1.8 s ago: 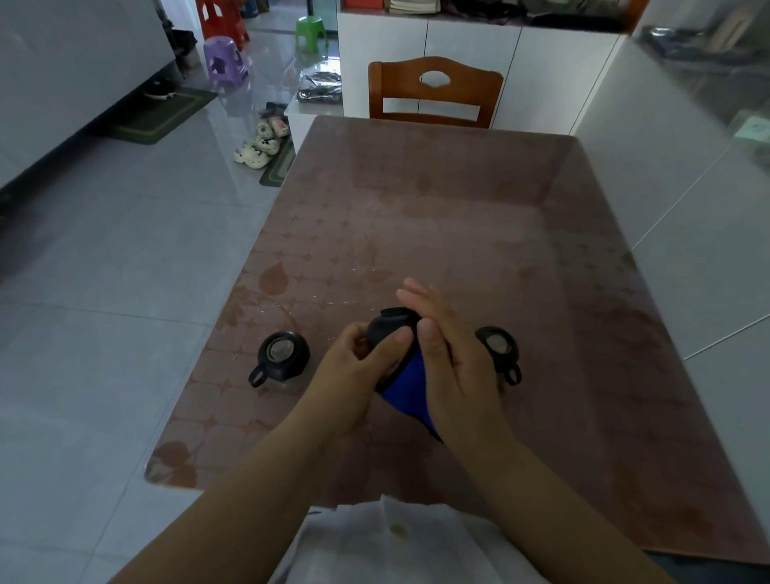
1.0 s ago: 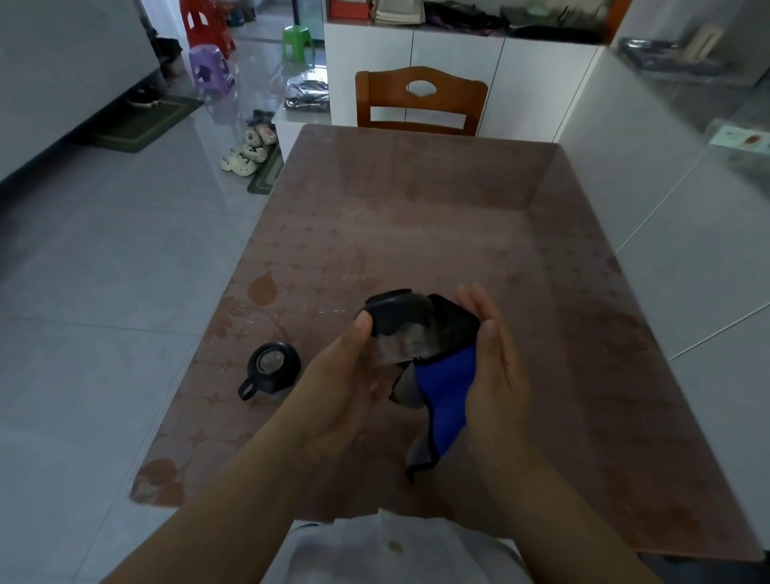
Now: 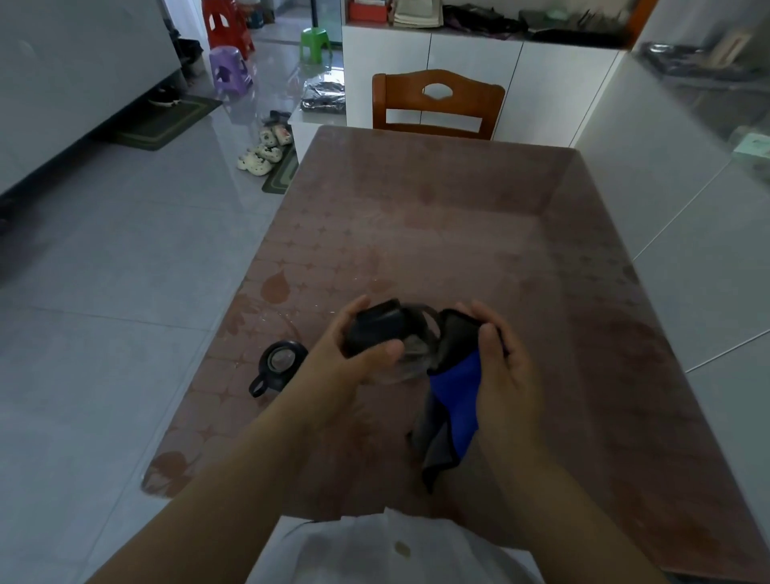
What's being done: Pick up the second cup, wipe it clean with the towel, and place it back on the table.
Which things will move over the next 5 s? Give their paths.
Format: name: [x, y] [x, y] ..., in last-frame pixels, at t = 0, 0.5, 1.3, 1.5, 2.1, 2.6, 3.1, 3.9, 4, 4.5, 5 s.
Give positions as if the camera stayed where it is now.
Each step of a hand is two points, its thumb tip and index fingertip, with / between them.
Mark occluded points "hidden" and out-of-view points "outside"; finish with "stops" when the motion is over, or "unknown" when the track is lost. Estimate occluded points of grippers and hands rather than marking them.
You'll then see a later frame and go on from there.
glass cup with black holder: [391, 338] [403, 360] [417, 356] [412, 358] [417, 382] [416, 360] [415, 344] [412, 371] [411, 374] [374, 354] [351, 364]
blue and grey towel: [449, 391] [417, 435] [445, 424] [448, 426] [454, 435] [432, 422] [449, 395] [433, 431] [434, 438] [436, 417] [526, 458]
left hand: [402, 353]/[381, 297] [427, 397]/[384, 286] [442, 368]/[419, 323] [439, 387]/[407, 333] [444, 413]/[434, 355] [438, 390]/[418, 333] [414, 345]/[425, 331] [420, 392]/[410, 334] [414, 392]/[406, 330] [393, 373]/[360, 316] [366, 380]/[348, 320]
right hand: [480, 326]/[460, 306] [453, 337]/[422, 310] [474, 344]/[451, 324] [464, 339]/[455, 317] [477, 333]/[440, 359] [458, 325]/[424, 314] [478, 324]/[436, 315] [454, 337]/[416, 314] [456, 340]/[417, 321] [464, 350]/[447, 342] [528, 361]/[498, 368]

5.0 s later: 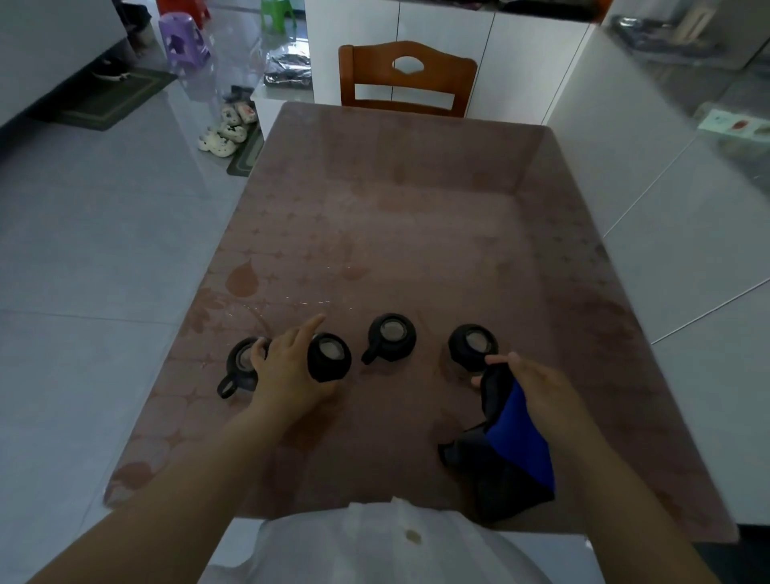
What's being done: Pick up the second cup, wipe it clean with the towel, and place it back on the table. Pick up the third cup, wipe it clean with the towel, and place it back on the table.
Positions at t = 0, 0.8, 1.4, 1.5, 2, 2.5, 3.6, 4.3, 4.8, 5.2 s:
glass cup with black holder: [326, 359] [317, 340] stops
glass cup with black holder: [392, 337] [403, 324] [404, 299] [400, 300] [398, 334] [404, 348] [428, 362] [444, 338] [409, 336] [409, 339]
blue and grey towel: [505, 446] [485, 436] [484, 422] [482, 424] [450, 380] [427, 398] [446, 416] [445, 391] [417, 395] [437, 400]
left hand: [343, 375]/[321, 313] [406, 358]/[403, 295] [416, 330]/[401, 290] [417, 332]/[397, 287] [403, 364]/[378, 290] [412, 373]/[380, 286] [432, 388]/[391, 291] [415, 347]/[408, 315] [424, 337]/[389, 301] [427, 365]/[408, 307]
right hand: [506, 349]/[476, 357] [485, 368]/[456, 364] [503, 345]/[469, 350] [505, 338]/[467, 346] [462, 328]/[456, 309] [445, 334]/[427, 307] [463, 337]/[434, 323] [421, 368]/[460, 295] [440, 345]/[434, 303] [434, 329]/[411, 293]

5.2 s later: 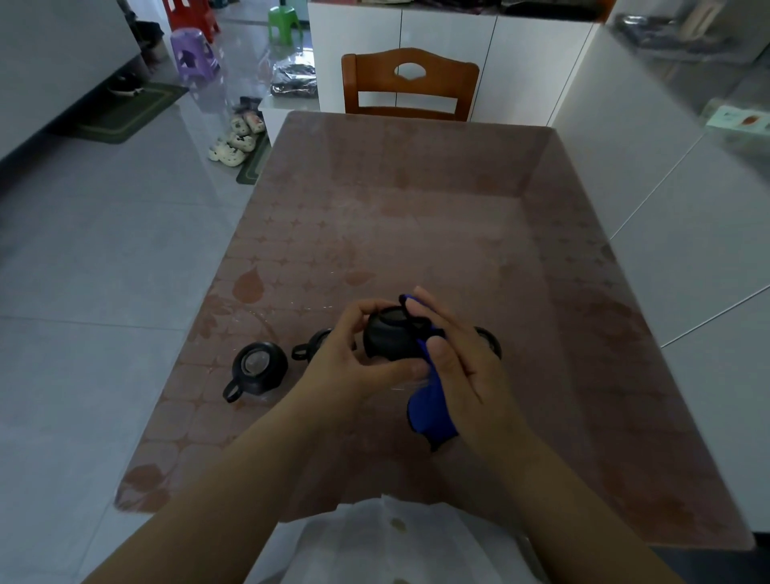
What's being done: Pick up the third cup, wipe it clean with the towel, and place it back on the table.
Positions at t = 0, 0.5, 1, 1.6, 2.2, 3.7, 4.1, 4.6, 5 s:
glass cup with black holder: [396, 342] [408, 326] [397, 332] [404, 370] [403, 353] [410, 341] [404, 344] [393, 352] [402, 359]
blue and grey towel: [431, 402] [432, 409] [428, 411] [435, 410] [448, 427] [455, 403] [455, 427] [451, 426] [442, 436]
left hand: [422, 368]/[404, 310] [419, 346]/[399, 307] [423, 349]/[399, 302] [429, 406]/[412, 328] [422, 373]/[409, 325] [392, 343]/[412, 337] [397, 336]/[413, 340] [419, 358]/[397, 334] [439, 375]/[413, 323]
right hand: [426, 331]/[405, 297] [465, 327]/[428, 355] [453, 339]/[430, 318] [432, 349]/[415, 339] [442, 346]/[424, 313] [489, 327]/[462, 314] [447, 352]/[448, 314] [427, 394]/[425, 347] [425, 335]/[394, 306]

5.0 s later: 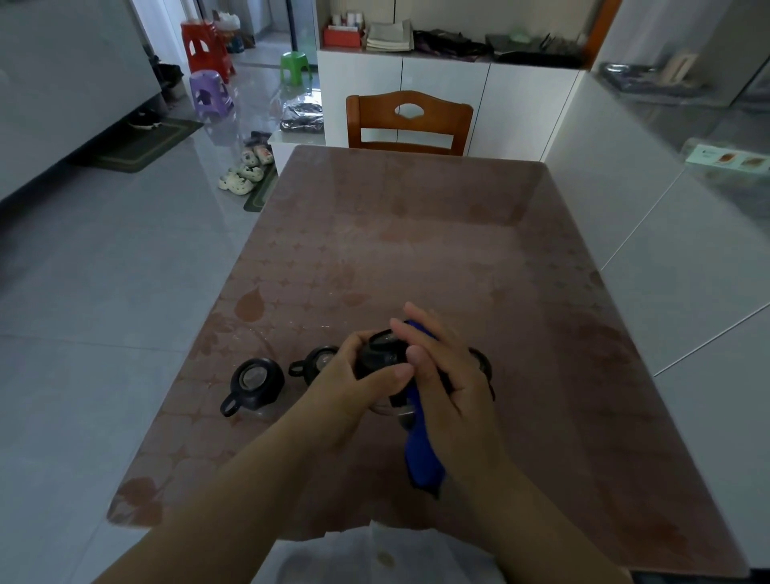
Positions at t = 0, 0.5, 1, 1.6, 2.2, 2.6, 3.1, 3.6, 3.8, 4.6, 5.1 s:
glass cup with black holder: [389, 367] [402, 364] [398, 367] [396, 398] [404, 381] [415, 362] [392, 353] [392, 347] [392, 344] [401, 341] [388, 326]
blue and grey towel: [422, 436] [406, 447] [412, 432] [436, 441] [426, 442] [433, 433] [414, 413] [428, 406] [412, 403] [447, 420] [415, 421]
left hand: [420, 379]/[402, 337] [413, 384]/[406, 329] [427, 400]/[405, 332] [413, 430]/[397, 305] [414, 423]/[389, 307] [417, 369]/[391, 345] [420, 361]/[410, 329] [414, 342]/[402, 328] [398, 332]/[402, 333] [384, 319]/[415, 326] [376, 320]/[402, 316]
right hand: [407, 342]/[380, 317] [444, 331]/[402, 334] [446, 320]/[416, 315] [403, 353]/[378, 346] [439, 328]/[398, 309] [453, 331]/[421, 313] [424, 331]/[409, 300] [440, 311]/[402, 290] [428, 312]/[406, 289] [444, 326]/[420, 293] [452, 341]/[436, 309]

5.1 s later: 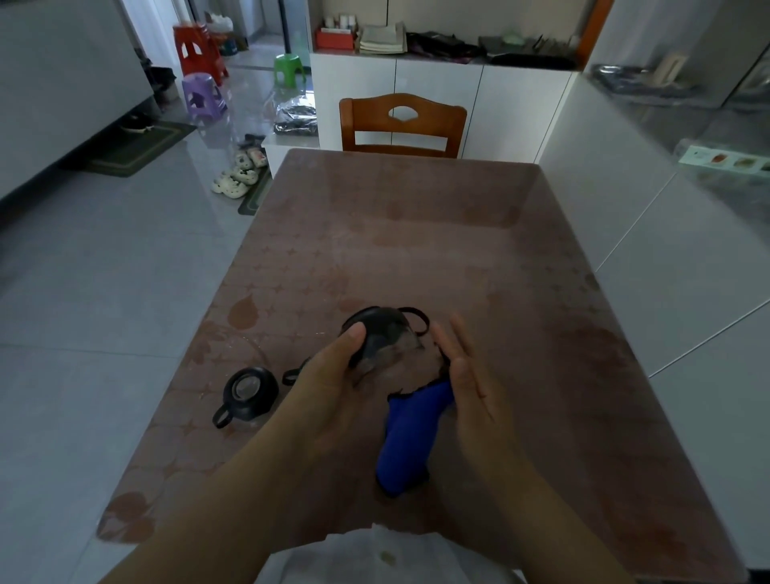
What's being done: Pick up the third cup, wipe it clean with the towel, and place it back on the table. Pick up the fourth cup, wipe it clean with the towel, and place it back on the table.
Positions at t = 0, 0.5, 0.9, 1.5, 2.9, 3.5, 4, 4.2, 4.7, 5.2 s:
glass cup with black holder: [381, 337] [391, 374] [395, 374] [393, 375] hidden hidden hidden hidden hidden hidden
glass cup with black holder: [477, 370] [477, 370] [477, 370] [486, 364] [435, 365] [451, 375] [451, 380] [443, 375] [451, 372] [432, 360]
blue and grey towel: [410, 435] [466, 501] [479, 486] [478, 492] [460, 422] [452, 438] [455, 431] [464, 425] [432, 441] [444, 419]
left hand: [369, 332]/[396, 326] [411, 392]/[380, 337] [413, 393]/[387, 346] [483, 396]/[453, 345] [432, 397]/[421, 335] [453, 377]/[436, 336] [438, 378]/[424, 335] [437, 375]/[420, 344] [447, 385]/[436, 323] [454, 380]/[423, 317]
right hand: [447, 351]/[430, 318] [515, 446]/[502, 441] [523, 414]/[504, 391] [494, 463]/[512, 418] [449, 374]/[445, 361] [464, 353]/[454, 325] [478, 348]/[449, 331] [486, 348]/[452, 323] [482, 339]/[445, 319] [476, 331]/[463, 314]

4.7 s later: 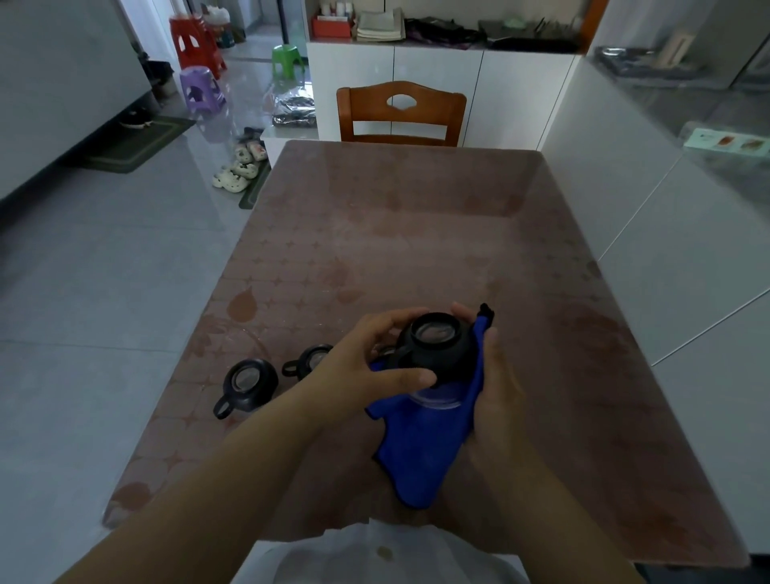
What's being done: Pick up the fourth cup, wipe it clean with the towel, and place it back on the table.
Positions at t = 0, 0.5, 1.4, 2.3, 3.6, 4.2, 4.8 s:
glass cup with black holder: [436, 355] [421, 343] [411, 353] [432, 363] [411, 347] [409, 358] [429, 348]
blue and grey towel: [427, 429] [439, 407] [459, 387] [436, 424] [461, 387] [439, 412] [438, 412]
left hand: [441, 373]/[430, 311] [449, 368]/[417, 306] [435, 386]/[413, 317] [448, 397]/[435, 315] [449, 378]/[408, 300] [443, 384]/[415, 308] [438, 363]/[425, 296]
right hand: [476, 326]/[440, 307] [472, 319]/[458, 302] [472, 332]/[453, 289] [458, 318]/[429, 306] [459, 301]/[432, 272] [454, 321]/[447, 285] [461, 328]/[444, 322]

